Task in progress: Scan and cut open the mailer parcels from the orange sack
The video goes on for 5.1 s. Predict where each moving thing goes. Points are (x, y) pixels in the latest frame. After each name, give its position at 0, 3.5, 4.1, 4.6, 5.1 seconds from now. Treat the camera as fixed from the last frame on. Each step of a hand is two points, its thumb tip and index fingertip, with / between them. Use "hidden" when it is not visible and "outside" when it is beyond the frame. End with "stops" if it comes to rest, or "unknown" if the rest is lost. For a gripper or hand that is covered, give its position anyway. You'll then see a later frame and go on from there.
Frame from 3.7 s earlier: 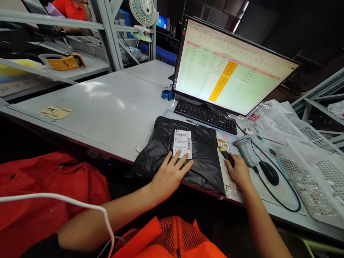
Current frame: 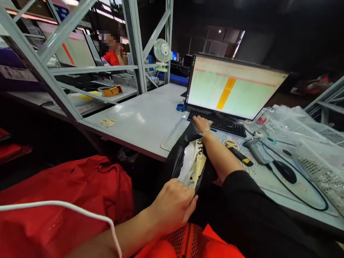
gray barcode scanner: (256, 150) (256, 150) (256, 150) (256, 150) (255, 143)
white and yellow Sbeauty bag: (192, 163) (181, 137) (176, 135) (201, 123) (215, 155)
left hand: (195, 196)/(188, 203) (174, 128)/(170, 129) (182, 156)/(184, 135) (186, 113)/(195, 122) (221, 140)/(218, 131)

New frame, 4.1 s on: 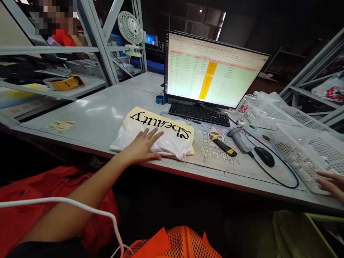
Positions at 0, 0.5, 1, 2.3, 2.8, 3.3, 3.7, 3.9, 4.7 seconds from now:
gray barcode scanner: (239, 139) (239, 139) (237, 134) (232, 133) (239, 139) stops
white and yellow Sbeauty bag: (156, 133) (181, 119) (200, 151) (192, 159) (175, 153) (187, 163) (187, 163) hidden hidden
white and yellow Sbeauty bag: hidden (130, 136) (130, 136) (147, 140) (155, 132) (166, 119) (225, 115) (182, 144) (183, 152)
left hand: (162, 158)/(163, 134) (158, 109)/(171, 118) (204, 136)/(200, 126) (153, 123)/(142, 112) unknown

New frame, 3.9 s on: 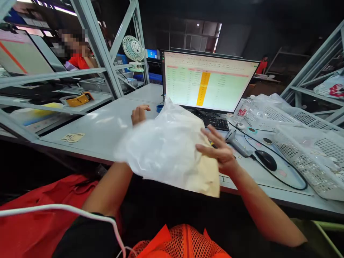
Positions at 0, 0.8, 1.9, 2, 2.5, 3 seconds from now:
gray barcode scanner: (237, 143) (237, 143) (229, 134) (225, 138) (232, 133) (241, 140)
white and yellow Sbeauty bag: (172, 150) (180, 158) (175, 157) (176, 158) (175, 166) (153, 162)
left hand: (157, 118)/(151, 116) (197, 153)/(196, 138) (209, 172)/(205, 155) (209, 172)/(205, 155) (175, 139)/(163, 128) (143, 137)/(143, 139)
right hand: (201, 160)/(197, 150) (203, 132)/(202, 136) (227, 142)/(229, 142) (224, 145)/(223, 145) (230, 141)/(233, 138) unknown

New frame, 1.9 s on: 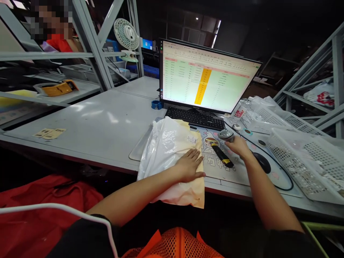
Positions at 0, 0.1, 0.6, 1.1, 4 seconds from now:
gray barcode scanner: (228, 135) (224, 141) (230, 135) (236, 141) (236, 141)
white and yellow Sbeauty bag: (172, 159) (173, 160) (172, 168) (147, 163) hidden
left hand: (206, 174)/(203, 156) (206, 175)/(203, 157) (172, 139)/(159, 126) (137, 135)/(136, 138) unknown

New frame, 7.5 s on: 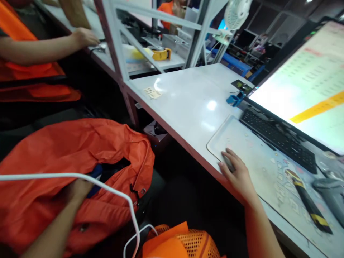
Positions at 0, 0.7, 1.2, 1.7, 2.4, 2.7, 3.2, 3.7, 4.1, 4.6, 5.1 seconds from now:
yellow and black utility knife: (309, 203) (309, 203) (309, 203) (309, 203) (309, 203) (309, 203) (309, 203) (309, 203) (309, 203) (309, 203) (327, 198)
gray barcode scanner: (329, 193) (329, 193) (329, 193) (329, 193) outside outside (341, 193) outside stops
blue plastic mailer: hidden (277, 187) (278, 189) (259, 173) (252, 164) (247, 162) (253, 170) (233, 124) (237, 137) (247, 153) (250, 160)
right hand: (219, 162)/(220, 152) (319, 217)/(286, 176) (320, 181)/(304, 175) (326, 181)/(318, 181) (327, 188)/(327, 188) unknown

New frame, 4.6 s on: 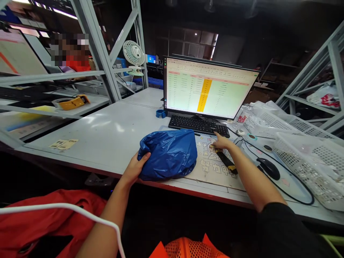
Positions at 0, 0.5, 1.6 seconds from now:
blue plastic mailer: (169, 154) (173, 158) (182, 164)
left hand: (151, 151)/(151, 149) (159, 146)/(153, 137) (192, 151)/(184, 149)
right hand: (214, 144)/(215, 133) (225, 156)/(223, 149) (229, 163)/(228, 157)

